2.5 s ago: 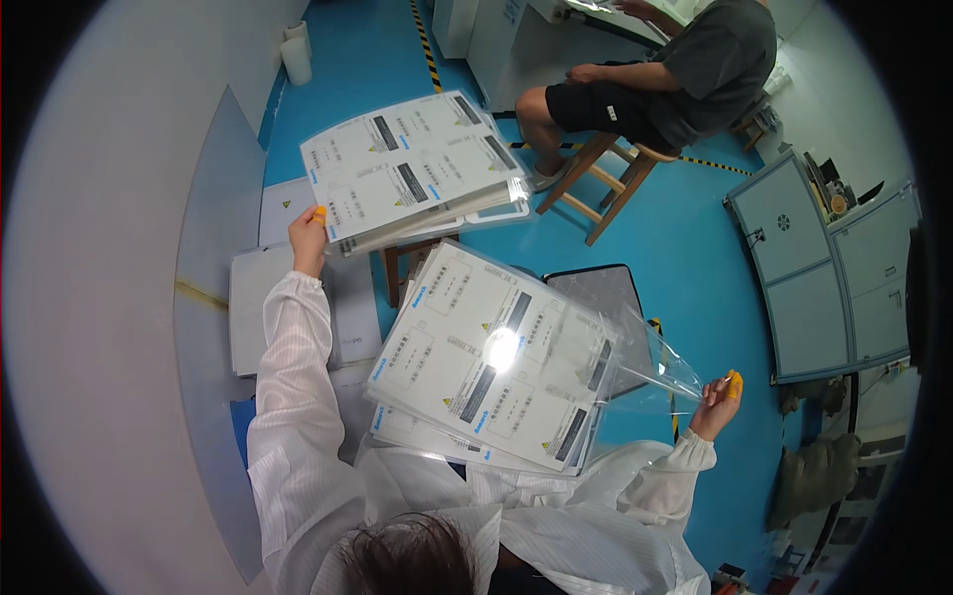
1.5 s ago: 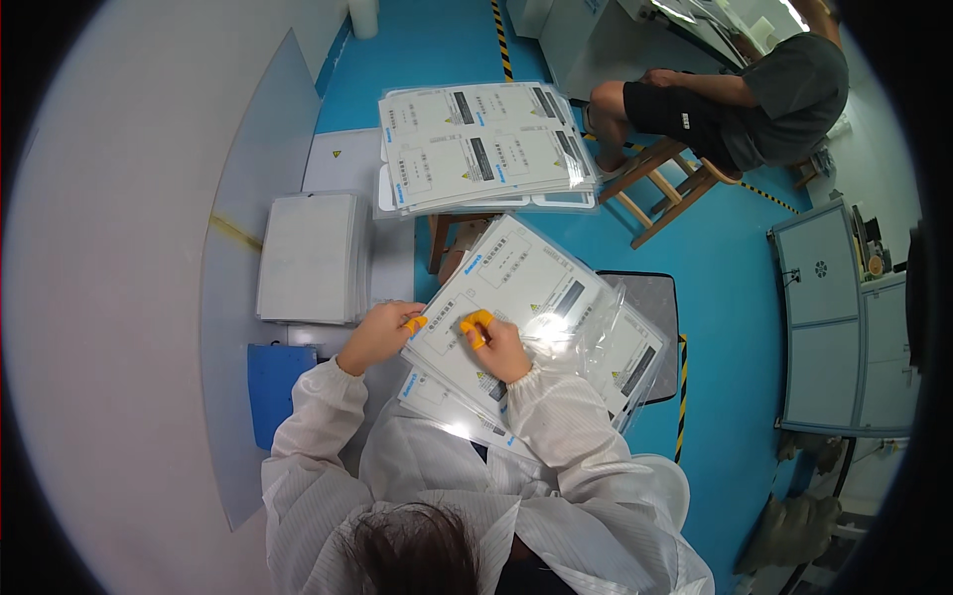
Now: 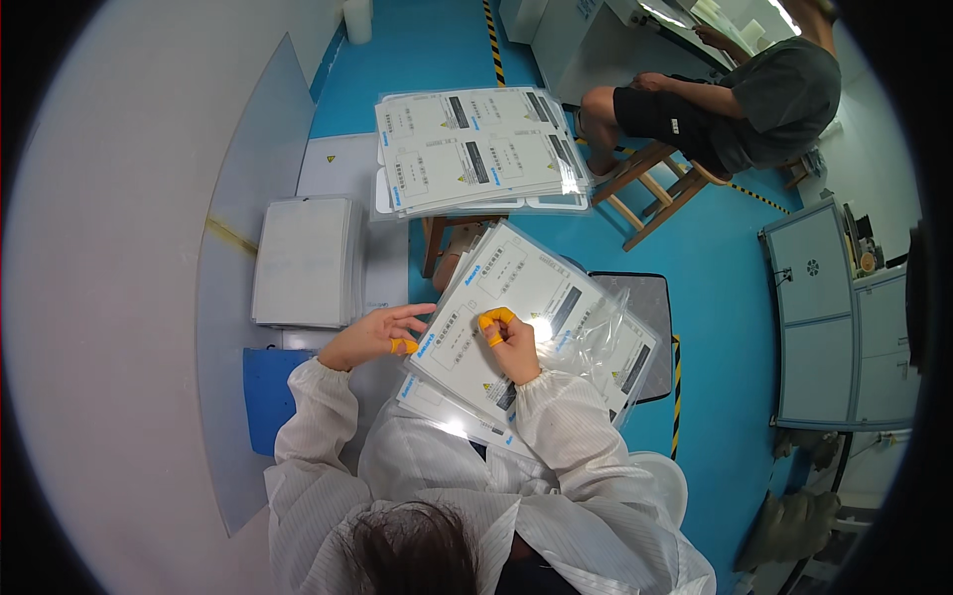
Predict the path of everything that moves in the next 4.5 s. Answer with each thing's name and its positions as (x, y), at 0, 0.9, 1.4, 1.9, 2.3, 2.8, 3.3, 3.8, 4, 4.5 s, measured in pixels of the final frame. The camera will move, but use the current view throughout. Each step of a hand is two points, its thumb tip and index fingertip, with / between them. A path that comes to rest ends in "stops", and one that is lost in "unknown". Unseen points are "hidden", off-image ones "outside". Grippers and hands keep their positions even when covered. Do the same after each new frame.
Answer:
bunch of clear plastic film: (593, 339) (607, 344) (608, 343) (616, 349) stops
left hand: (411, 355)/(434, 309) (430, 344)/(435, 321) (429, 336)/(430, 297) (438, 335)/(443, 309) (435, 352)/(446, 308) (430, 335)/(445, 313) (416, 361)/(445, 318) (418, 362)/(432, 321) (406, 360)/(424, 323) (413, 373)/(429, 318)
right hand: (484, 325)/(483, 319) (513, 323)/(510, 321) (515, 323)/(512, 320) (535, 316)/(529, 314) (541, 312)/(535, 310) (535, 320)/(530, 317) stops

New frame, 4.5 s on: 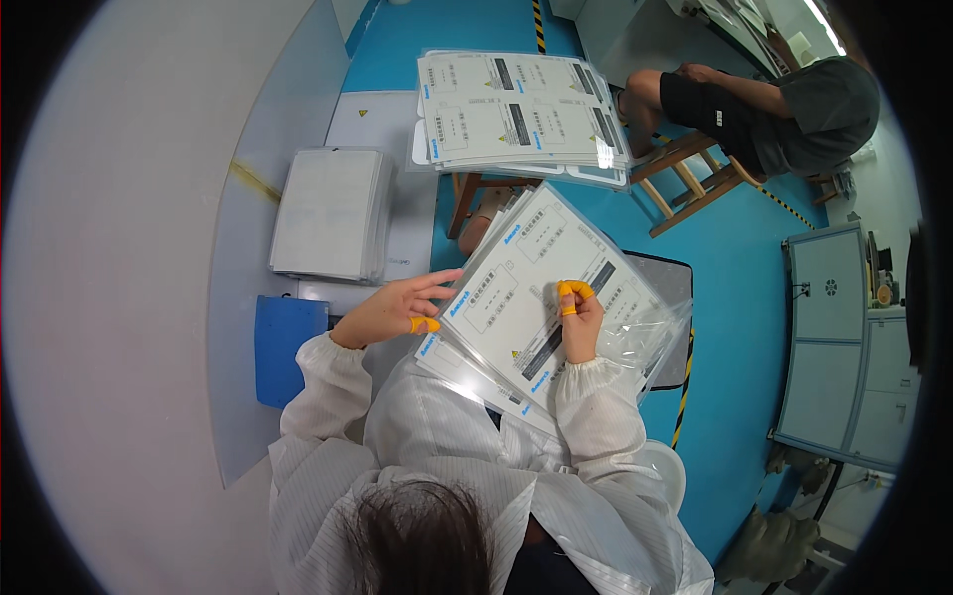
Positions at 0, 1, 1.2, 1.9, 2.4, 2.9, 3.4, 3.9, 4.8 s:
white printed label sheet: (561, 302) (560, 301) (562, 302) (564, 305) (570, 305) (574, 299) (530, 207) (523, 102) (518, 103)
white printed label sheet: hidden hidden hidden hidden hidden hidden (548, 348) (548, 348) (567, 296)
bunch of clear plastic film: (645, 333) (585, 328) (586, 328) (580, 330) (583, 324) (618, 312) (692, 322) (700, 396) (622, 304)
left hand: (438, 330)/(459, 274) (445, 333)/(458, 277) (447, 334)/(457, 276) (446, 323)/(456, 278) (452, 301)/(463, 279) (463, 298)/(481, 282) (403, 183)/(414, 173) (431, 102)/(436, 98) (445, 288)/(455, 266)
right hand: (562, 290)/(557, 286) (458, 319)/(470, 307) (467, 318)/(473, 308) (460, 323)/(467, 314) (480, 318)/(474, 315) (596, 288)/(572, 283) (747, 380)/(746, 380) (770, 462)/(773, 450) (494, 275)/(494, 266)

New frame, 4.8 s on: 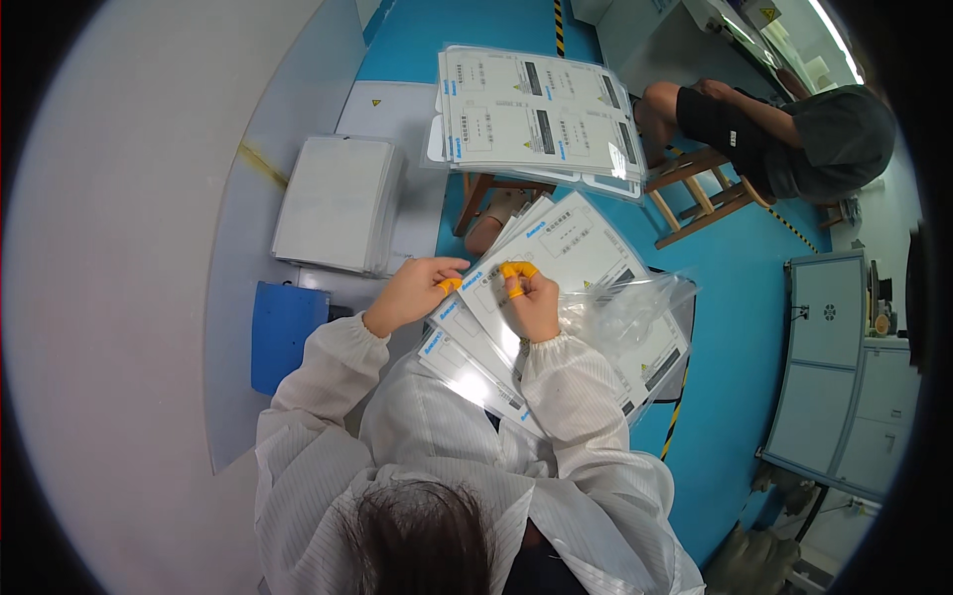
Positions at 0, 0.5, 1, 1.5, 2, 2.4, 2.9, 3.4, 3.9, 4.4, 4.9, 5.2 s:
white printed label sheet: (575, 303) (575, 310) (585, 307) (598, 312) (599, 306) (578, 311) (561, 102) (557, 109) stops
white printed label sheet: hidden hidden hidden hidden hidden hidden (581, 317) (581, 317) (567, 301) (573, 306) stops
bunch of clear plastic film: (628, 315) (631, 329) (608, 323) (618, 326) (650, 326) (672, 347) (725, 397) (689, 371) (614, 327) (597, 329) stops
left hand: (453, 287)/(464, 265) (456, 293)/(469, 281) (458, 283)/(466, 267) (483, 301)/(498, 277) (486, 298)/(504, 284) (461, 232)/(478, 222) (430, 108)/(438, 101) (463, 147)/(465, 138) (450, 277)/(462, 264) (453, 300)/(468, 279) stops
right hand: (503, 278)/(503, 268) (496, 287)/(508, 278) (487, 310)/(486, 303) (512, 311)/(507, 297) (614, 302)/(603, 296) (705, 355)/(693, 361) (761, 471)/(754, 466) (716, 401)/(698, 377) (495, 295)/(490, 286) (454, 332)/(465, 318) (459, 327)/(471, 315) (461, 327)/(470, 313)

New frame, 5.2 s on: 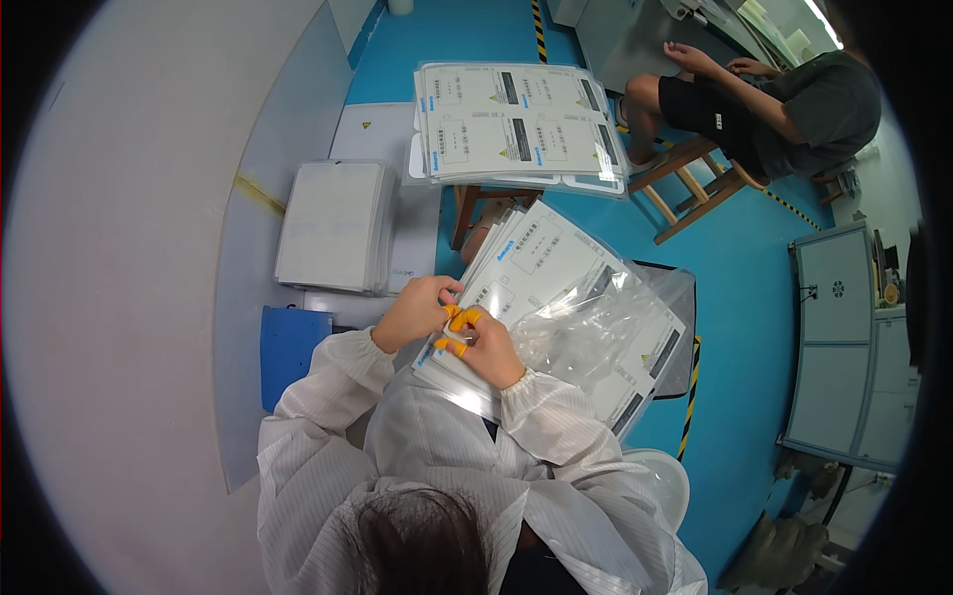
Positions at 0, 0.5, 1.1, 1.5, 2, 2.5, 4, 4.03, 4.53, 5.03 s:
white printed label sheet: (566, 311) (567, 311) (569, 312) (570, 312) (570, 310) (570, 308) (511, 116) (516, 113) (524, 119) (512, 121)
white printed label sheet: hidden hidden hidden hidden hidden hidden (555, 332) (555, 332) (555, 332) (539, 309)
bunch of clear plastic film: (590, 330) (588, 332) (589, 332) (591, 331) (597, 329) (598, 329) (719, 368) (715, 372) (701, 386) (614, 340)
left hand: (445, 315)/(460, 294) (446, 313)/(460, 293) (449, 314)/(456, 299) (452, 319)/(469, 292) (452, 315)/(471, 295) (456, 314)/(472, 295) (393, 141)/(403, 131) (398, 134)/(408, 123) (413, 137)/(413, 128) (429, 336)/(443, 322)
right hand: (452, 338)/(461, 324) (449, 339)/(464, 325) (451, 337)/(464, 324) (458, 345)/(467, 328) (461, 350)/(470, 330) (475, 335)/(479, 324) (747, 448)/(744, 449) (746, 450)/(743, 451) (777, 428)/(773, 407) (488, 311)/(489, 301)

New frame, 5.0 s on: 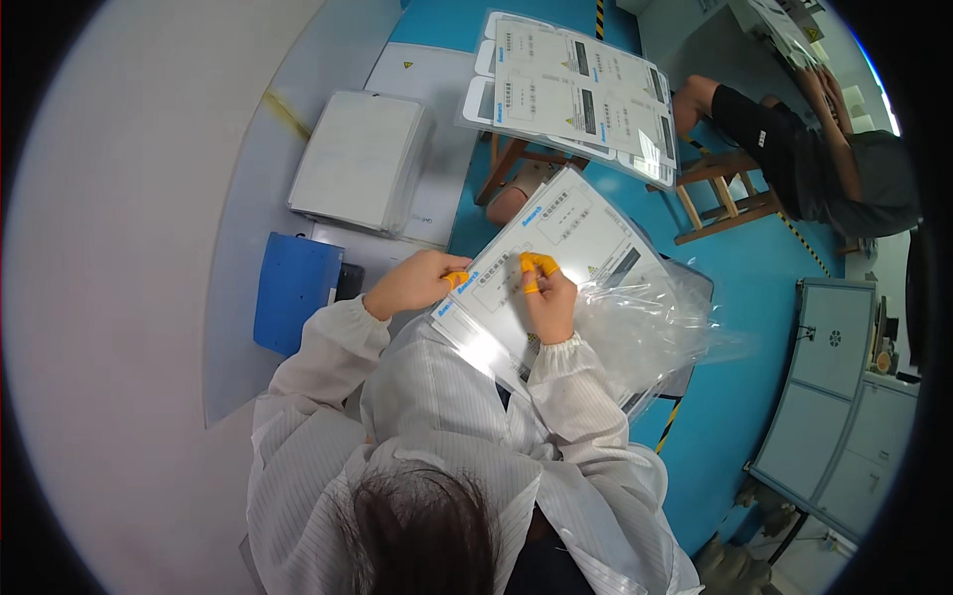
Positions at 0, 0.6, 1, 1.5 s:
left hand: (457, 284)/(473, 272) (471, 270)/(486, 251) (466, 285)/(497, 256) (471, 286)/(494, 254)
right hand: (523, 269)/(525, 259) (550, 258)/(549, 249) (533, 273)/(533, 265) (539, 273)/(537, 265)

